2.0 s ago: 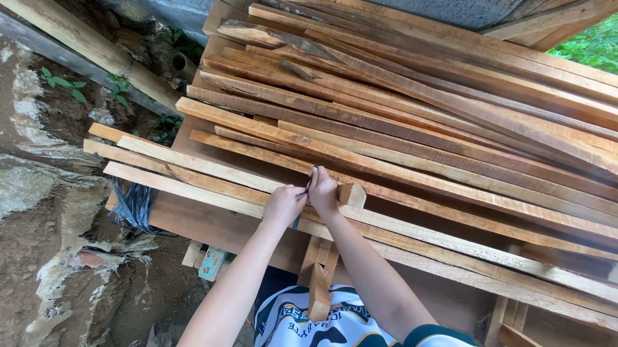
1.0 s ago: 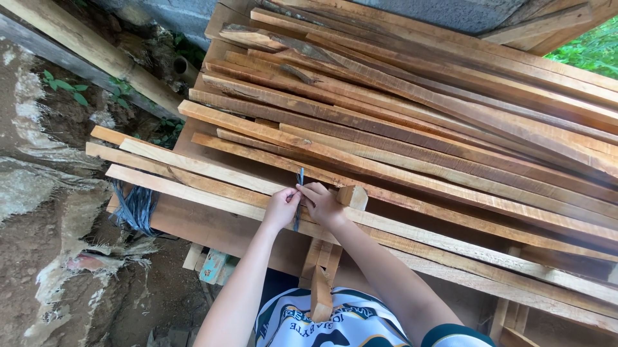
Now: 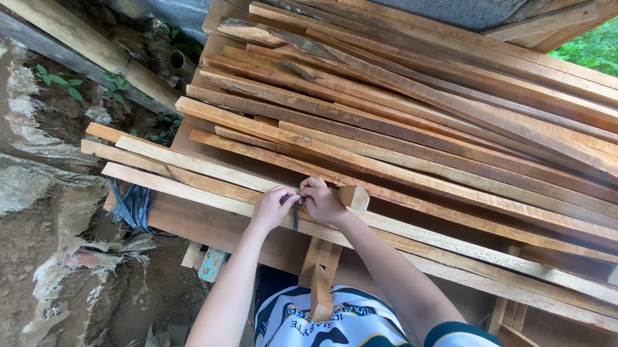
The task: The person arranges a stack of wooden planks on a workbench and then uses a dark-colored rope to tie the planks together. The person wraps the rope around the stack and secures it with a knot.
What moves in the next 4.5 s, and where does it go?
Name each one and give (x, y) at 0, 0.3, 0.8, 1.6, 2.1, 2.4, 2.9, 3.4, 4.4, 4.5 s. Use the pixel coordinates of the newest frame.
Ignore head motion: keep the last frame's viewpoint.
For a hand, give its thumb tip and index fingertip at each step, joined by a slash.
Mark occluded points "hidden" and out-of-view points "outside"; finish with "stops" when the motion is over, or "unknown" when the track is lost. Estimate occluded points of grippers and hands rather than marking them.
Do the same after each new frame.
dark plastic rope strip: (296, 201) (296, 201) (294, 201) (304, 193) (308, 192) (307, 194) (311, 189) (310, 195) stops
left hand: (296, 199)/(295, 199) (294, 197)/(292, 197) (294, 198)/(293, 197) (303, 195)/(299, 200) (304, 201)/(303, 213) (303, 206)/(305, 219) (309, 174)/(315, 188) (307, 199)/(308, 215) stops
right hand: (306, 198)/(303, 201) (306, 195)/(302, 198) (303, 199)/(301, 197) (309, 182)/(305, 191) (316, 168)/(311, 178) (315, 169)/(312, 171) (312, 171)/(312, 173) (315, 162)/(314, 169) stops

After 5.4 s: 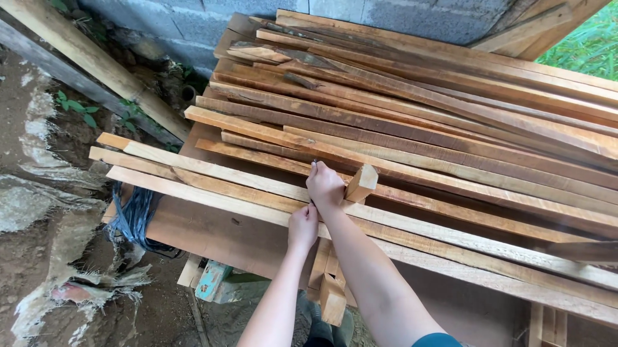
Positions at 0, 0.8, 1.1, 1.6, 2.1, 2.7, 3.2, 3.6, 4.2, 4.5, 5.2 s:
dark plastic rope strip: (312, 201) (311, 203) (310, 202) (313, 205) (310, 199) (309, 199) (308, 192) (308, 192) (305, 184) (311, 195) (303, 193)
left hand: (312, 206)/(316, 222) (311, 208)/(314, 223) (310, 207)/(314, 223) (313, 207)/(315, 224) (310, 204)/(312, 222) (309, 205)/(308, 222) (307, 202)/(308, 221) (306, 203)/(307, 221) (304, 167)/(311, 178) (310, 195)/(313, 211) (301, 201)/(300, 220)
right hand: (314, 165)/(315, 174) (314, 167)/(316, 177) (314, 167)/(315, 176) (317, 166)/(318, 175) (318, 164)/(315, 175) (315, 164)/(314, 176) (309, 184)/(310, 191) (305, 180)/(308, 184) (308, 176)/(308, 182) (314, 182)/(315, 185) (304, 187)/(304, 188)

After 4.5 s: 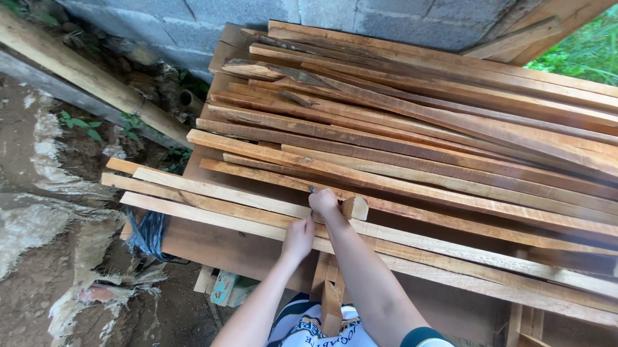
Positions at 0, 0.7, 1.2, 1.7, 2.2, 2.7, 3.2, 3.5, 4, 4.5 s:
dark plastic rope strip: (312, 213) (305, 214) (305, 214) (304, 205) (306, 203) (307, 204) (306, 201) (305, 206) stops
left hand: (311, 221)/(314, 234) (303, 224)/(303, 242) (289, 217)/(291, 224) (311, 177)/(313, 176) (302, 204)/(302, 202) stops
right hand: (314, 196)/(316, 197) (305, 207)/(305, 207) (303, 199)/(303, 200) (304, 203)/(304, 207) (306, 197)/(305, 203) (308, 195)/(307, 202) (308, 202)/(304, 197) (310, 203)/(304, 203) (310, 207)/(311, 215) (312, 206)/(309, 207)

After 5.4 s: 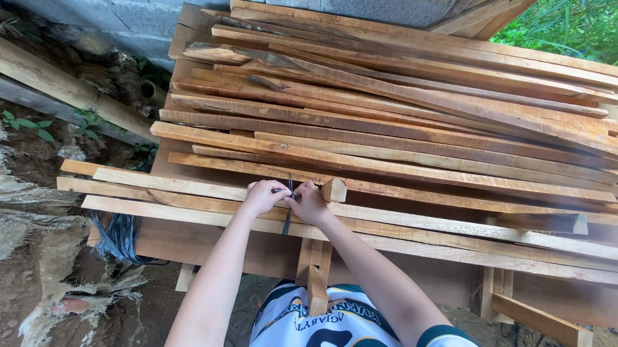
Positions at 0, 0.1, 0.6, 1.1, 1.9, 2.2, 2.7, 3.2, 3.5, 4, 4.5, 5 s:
left hand: (286, 194)/(288, 193) (287, 194)/(289, 193) (283, 191)/(286, 190) (283, 186)/(287, 184) (288, 191)/(283, 190) (288, 189)/(284, 189) (284, 188)/(281, 189) (284, 185)/(281, 187) (281, 190)/(287, 193) (297, 216)/(298, 216) stops
right hand: (288, 201)/(295, 198) (290, 199)/(295, 199) (294, 201)/(298, 200) (295, 201)/(297, 201) (278, 146)/(284, 139) (291, 207)/(301, 186) (287, 205)/(301, 190) (288, 193)/(289, 193) (296, 180)/(290, 187) (291, 181)/(296, 186) (290, 196)/(299, 198) (293, 190)/(290, 194)

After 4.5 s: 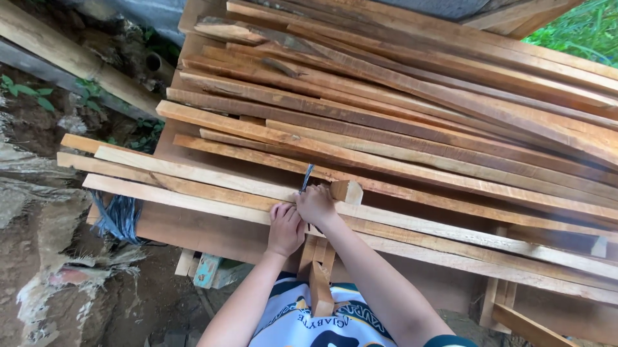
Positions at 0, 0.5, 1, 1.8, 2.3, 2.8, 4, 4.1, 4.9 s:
dark plastic rope strip: (302, 191) (297, 192) (296, 200) (297, 202) (295, 202) (297, 196) stops
left hand: (307, 218)/(303, 219) (304, 217)/(304, 215) (279, 203)/(289, 211) (289, 207)/(288, 208) (288, 207)/(290, 205) (287, 195)/(287, 192) (300, 209)/(303, 221) (300, 208)/(304, 219) (284, 173)/(286, 174)
right hand: (296, 195)/(305, 198) (299, 190)/(296, 193) (298, 191)/(298, 191) (297, 186)/(300, 190) (296, 186)/(300, 190) (296, 184)/(300, 188) (301, 175)/(302, 182) (300, 174)/(298, 182) (294, 185)/(293, 189)

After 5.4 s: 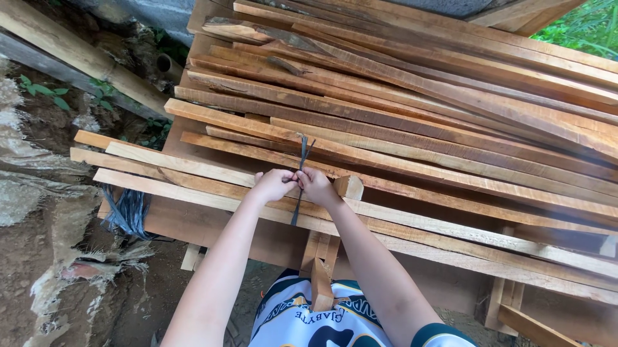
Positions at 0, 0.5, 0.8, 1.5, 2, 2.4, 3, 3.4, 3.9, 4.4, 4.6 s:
right hand: (298, 171)/(296, 184) (297, 172)/(298, 178) (297, 173)/(298, 178) (299, 172)/(301, 180) (299, 184)/(305, 184) (306, 191)/(298, 185) (305, 189)/(298, 184) (305, 191)/(296, 185) (306, 187)/(301, 187) stops

